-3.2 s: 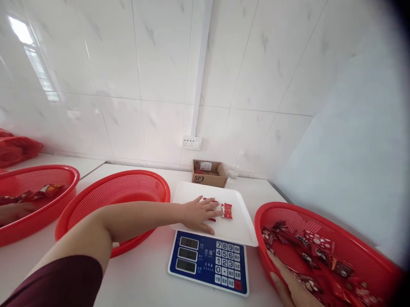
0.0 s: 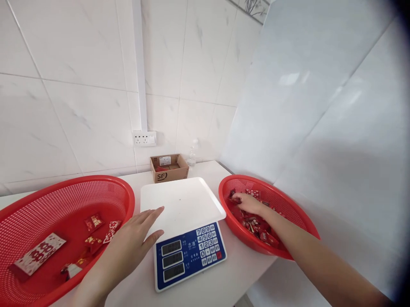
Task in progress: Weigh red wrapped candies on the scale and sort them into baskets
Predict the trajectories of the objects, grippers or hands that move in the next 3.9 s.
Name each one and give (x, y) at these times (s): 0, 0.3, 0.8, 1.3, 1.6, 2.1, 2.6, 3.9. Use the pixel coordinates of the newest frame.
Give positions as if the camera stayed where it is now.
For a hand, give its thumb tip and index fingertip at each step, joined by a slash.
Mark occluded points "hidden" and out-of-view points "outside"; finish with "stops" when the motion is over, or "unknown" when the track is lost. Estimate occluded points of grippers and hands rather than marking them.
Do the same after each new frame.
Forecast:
handful of red wrapped candies: (236, 199) (228, 186) (188, 195) (194, 201) (195, 201) (193, 204) (187, 198) (252, 200)
dark red candy with white label: hidden hidden (162, 227) (166, 225) (162, 220) (157, 218) (159, 218) (164, 218)
left hand: (159, 227)/(162, 208) (161, 230)/(165, 210) (159, 235)/(165, 214) (161, 233)/(168, 224) (156, 222)/(161, 217) (150, 216)/(154, 211) (159, 219)/(162, 222) (163, 222)/(167, 221)
right hand: (238, 206)/(232, 201) (223, 186)/(222, 179) (181, 191)/(181, 191) (192, 197)/(188, 191) (195, 198)/(190, 192) (190, 207)/(188, 197) (186, 202)/(183, 196) (254, 204)/(248, 196)

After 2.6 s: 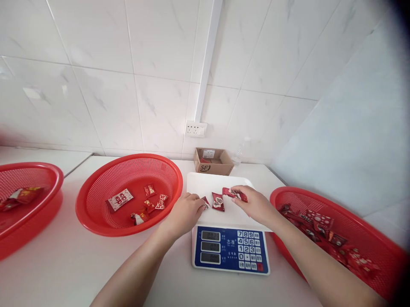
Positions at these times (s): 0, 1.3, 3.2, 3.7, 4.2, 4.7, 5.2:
handful of red wrapped candies: (233, 194) (322, 222) hidden hidden hidden hidden hidden
orange-red wrapped candy: hidden hidden hidden hidden hidden (310, 218) (232, 207)
left hand: (205, 204)/(207, 208) (209, 208)/(211, 208) (209, 206)/(207, 197) (208, 205)/(206, 197) (208, 206)/(208, 198) (207, 206)/(209, 198) (209, 212)/(213, 203)
right hand: (232, 197)/(228, 191) (325, 229)/(317, 216) unknown

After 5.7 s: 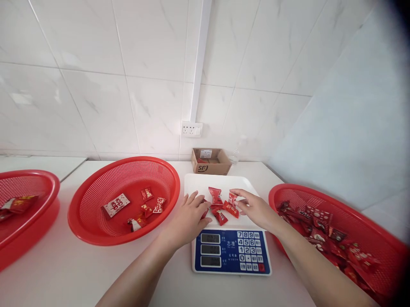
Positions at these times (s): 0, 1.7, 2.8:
right hand: (235, 200)/(229, 191) (297, 238)/(296, 230) (226, 189)/(222, 187)

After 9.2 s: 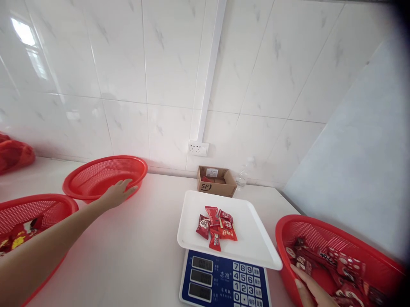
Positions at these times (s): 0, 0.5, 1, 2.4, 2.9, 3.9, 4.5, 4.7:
red plastic basket: (105, 177) (127, 192) (134, 210) stops
left hand: (135, 186)/(131, 181) (156, 215)/(158, 203) (185, 228)/(187, 221) (212, 243)/(216, 234) (206, 233)/(215, 229) (233, 249)/(235, 242) (173, 210)/(182, 210) (177, 210)/(180, 208)

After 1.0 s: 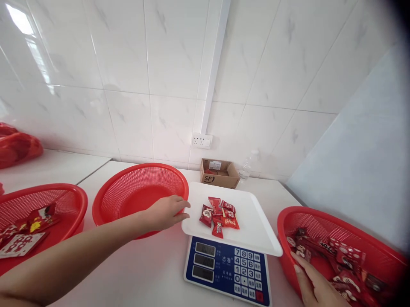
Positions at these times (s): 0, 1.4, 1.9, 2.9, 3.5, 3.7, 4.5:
left hand: (189, 216)/(191, 210) (215, 230)/(218, 223) (209, 221)/(218, 218) (235, 237)/(238, 231) (177, 200)/(185, 200) (181, 201)/(183, 199) (200, 201)/(214, 195)

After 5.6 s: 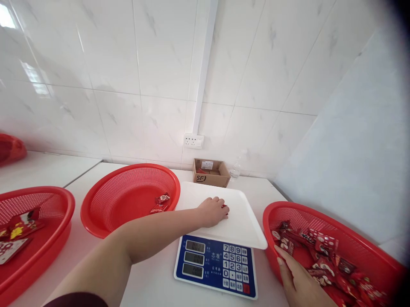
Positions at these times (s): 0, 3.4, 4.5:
right hand: (281, 262)/(275, 247) (282, 256)/(275, 245) (286, 242)/(283, 224)

